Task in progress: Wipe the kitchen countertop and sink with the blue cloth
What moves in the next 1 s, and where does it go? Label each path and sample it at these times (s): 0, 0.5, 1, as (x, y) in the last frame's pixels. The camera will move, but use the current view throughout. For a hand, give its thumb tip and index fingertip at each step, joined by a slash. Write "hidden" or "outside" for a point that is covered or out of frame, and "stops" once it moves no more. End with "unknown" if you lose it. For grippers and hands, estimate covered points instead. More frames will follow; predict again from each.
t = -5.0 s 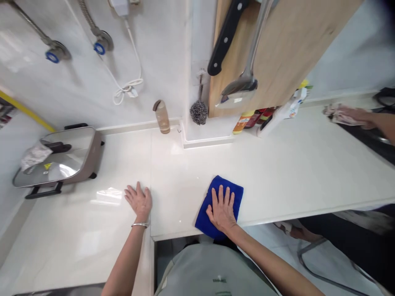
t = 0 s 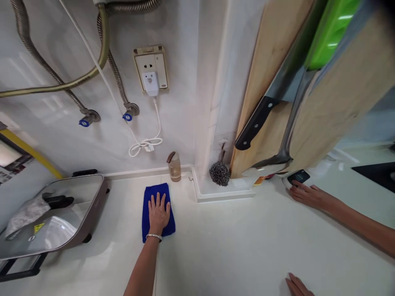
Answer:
blue cloth: (158, 212) (157, 196) (184, 239)
left hand: (168, 203)/(164, 193) (166, 191)/(163, 182) (196, 234)/(195, 218)

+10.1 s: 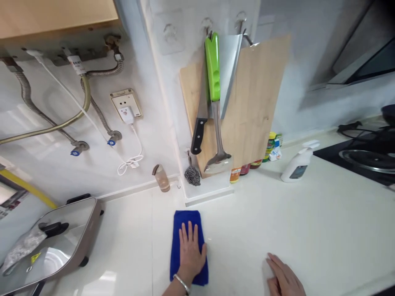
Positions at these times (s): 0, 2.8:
blue cloth: (189, 247) (158, 224)
left hand: (202, 245)/(197, 225) (168, 218)/(163, 208)

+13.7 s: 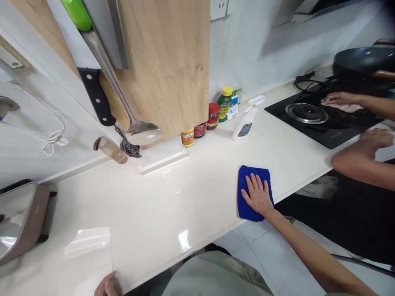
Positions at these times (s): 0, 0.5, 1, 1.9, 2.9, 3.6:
blue cloth: (255, 192) (199, 218) (148, 239) (150, 239) (200, 221) (201, 218)
right hand: (244, 191)/(248, 177) (189, 217)/(188, 200) (135, 248)/(132, 229) (139, 249)/(133, 231) (230, 205)/(225, 194) (249, 191)/(244, 181)

